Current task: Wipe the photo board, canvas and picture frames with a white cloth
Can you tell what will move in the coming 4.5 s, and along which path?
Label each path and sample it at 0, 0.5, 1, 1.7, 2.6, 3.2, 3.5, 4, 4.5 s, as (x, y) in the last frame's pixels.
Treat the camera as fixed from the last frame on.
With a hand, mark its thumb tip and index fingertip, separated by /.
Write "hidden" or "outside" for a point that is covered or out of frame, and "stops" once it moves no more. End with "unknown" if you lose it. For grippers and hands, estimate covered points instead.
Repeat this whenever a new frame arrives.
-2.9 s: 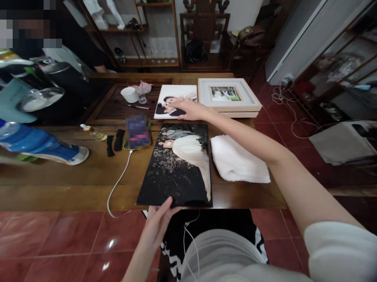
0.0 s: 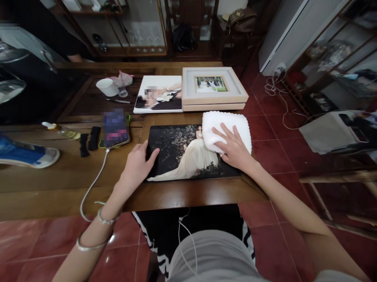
white cloth: (226, 133) (224, 131) (221, 127) (225, 154) (226, 158) (218, 126) (222, 155) (221, 134) (222, 159)
left hand: (158, 149)/(153, 144) (166, 152)/(168, 138) stops
right hand: (224, 151)/(213, 146) (223, 146)/(212, 141) (219, 143)/(208, 140) (229, 174)/(217, 177) (231, 179)/(220, 184) (217, 140)/(210, 140) (225, 177)/(215, 178) (219, 148)/(213, 148) (224, 182)/(213, 183)

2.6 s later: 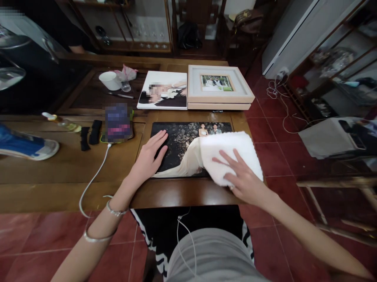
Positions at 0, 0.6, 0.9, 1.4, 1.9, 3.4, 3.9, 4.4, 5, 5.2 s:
white cloth: (230, 158) (223, 126) (226, 155) (225, 134) (226, 159) (228, 135) (221, 149) (223, 141) (221, 130) (224, 130)
right hand: (234, 180)/(223, 184) (221, 140)/(214, 140) (228, 177)/(218, 178) (223, 148)/(216, 148) (227, 183)/(216, 183) (222, 153)/(211, 148) (219, 169)/(208, 167) (216, 162)/(208, 160) (214, 146)/(208, 143) (217, 146)/(210, 143)

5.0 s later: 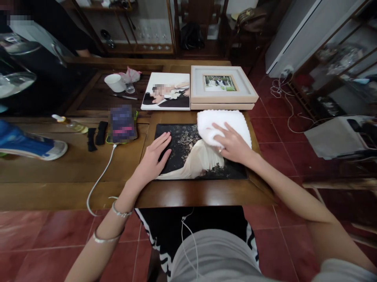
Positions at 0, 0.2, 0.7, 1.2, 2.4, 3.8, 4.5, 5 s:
black wedding photo board: (199, 150) (198, 150) (197, 151) (198, 151) (196, 139) stops
white cloth: (224, 130) (228, 130) (227, 173) (227, 128) (226, 142) (229, 140) (226, 146) (230, 134)
left hand: (171, 150)/(175, 137) (171, 150)/(175, 137) (172, 150)/(175, 137) (171, 150)/(174, 137) (172, 138)/(175, 128) (177, 141)/(175, 128) (174, 141)/(175, 127) (174, 140)/(175, 128)
right hand: (217, 146)/(211, 143) (220, 146)/(213, 144) (228, 198)/(221, 200) (219, 142)/(214, 141) (219, 163)/(213, 162) (227, 157)/(223, 160) (222, 166)/(218, 167) (222, 151)/(216, 150)

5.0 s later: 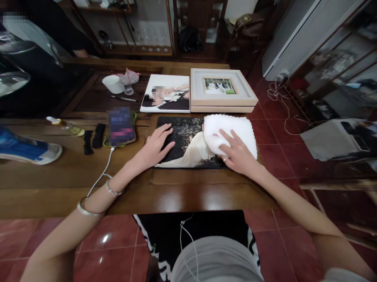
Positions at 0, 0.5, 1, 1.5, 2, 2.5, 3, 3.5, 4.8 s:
white cloth: (230, 137) (229, 130) (228, 159) (235, 138) (230, 137) (225, 160) (224, 121) (230, 168) (229, 125)
right hand: (222, 154)/(216, 153) (223, 143)/(219, 142) (224, 179)/(220, 182) (228, 155)/(222, 155) (224, 151)/(218, 151) (222, 181)/(217, 183) (215, 133)/(214, 135) (230, 190)/(224, 193) (222, 136)/(228, 141)

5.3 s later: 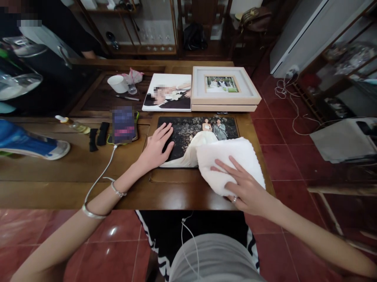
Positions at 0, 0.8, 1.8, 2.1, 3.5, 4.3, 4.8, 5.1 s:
white cloth: (230, 165) (219, 163) (202, 157) (203, 120) (194, 159) (178, 118) (229, 125) (228, 153)
right hand: (229, 187)/(225, 192) (210, 185)/(205, 185) (197, 183)/(189, 178) (192, 133)/(186, 130) (190, 186)/(184, 186) (164, 122)/(169, 127) (222, 135)/(225, 141) (228, 172)/(229, 178)

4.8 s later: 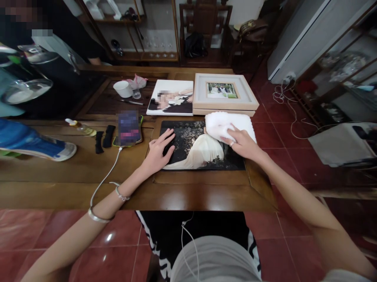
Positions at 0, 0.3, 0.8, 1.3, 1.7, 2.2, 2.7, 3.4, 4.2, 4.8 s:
white cloth: (230, 129) (229, 156) (226, 127) (227, 160) (228, 130) (223, 165) (228, 123) (228, 158) (226, 170) (225, 129)
right hand: (223, 138)/(226, 144) (229, 173)/(230, 180) (219, 130)/(226, 138) (226, 178)/(226, 184) (223, 142)/(224, 145) (224, 186)/(221, 191) (220, 128)/(226, 134) (227, 175)/(224, 178) (224, 190)/(223, 196) (218, 139)/(224, 145)

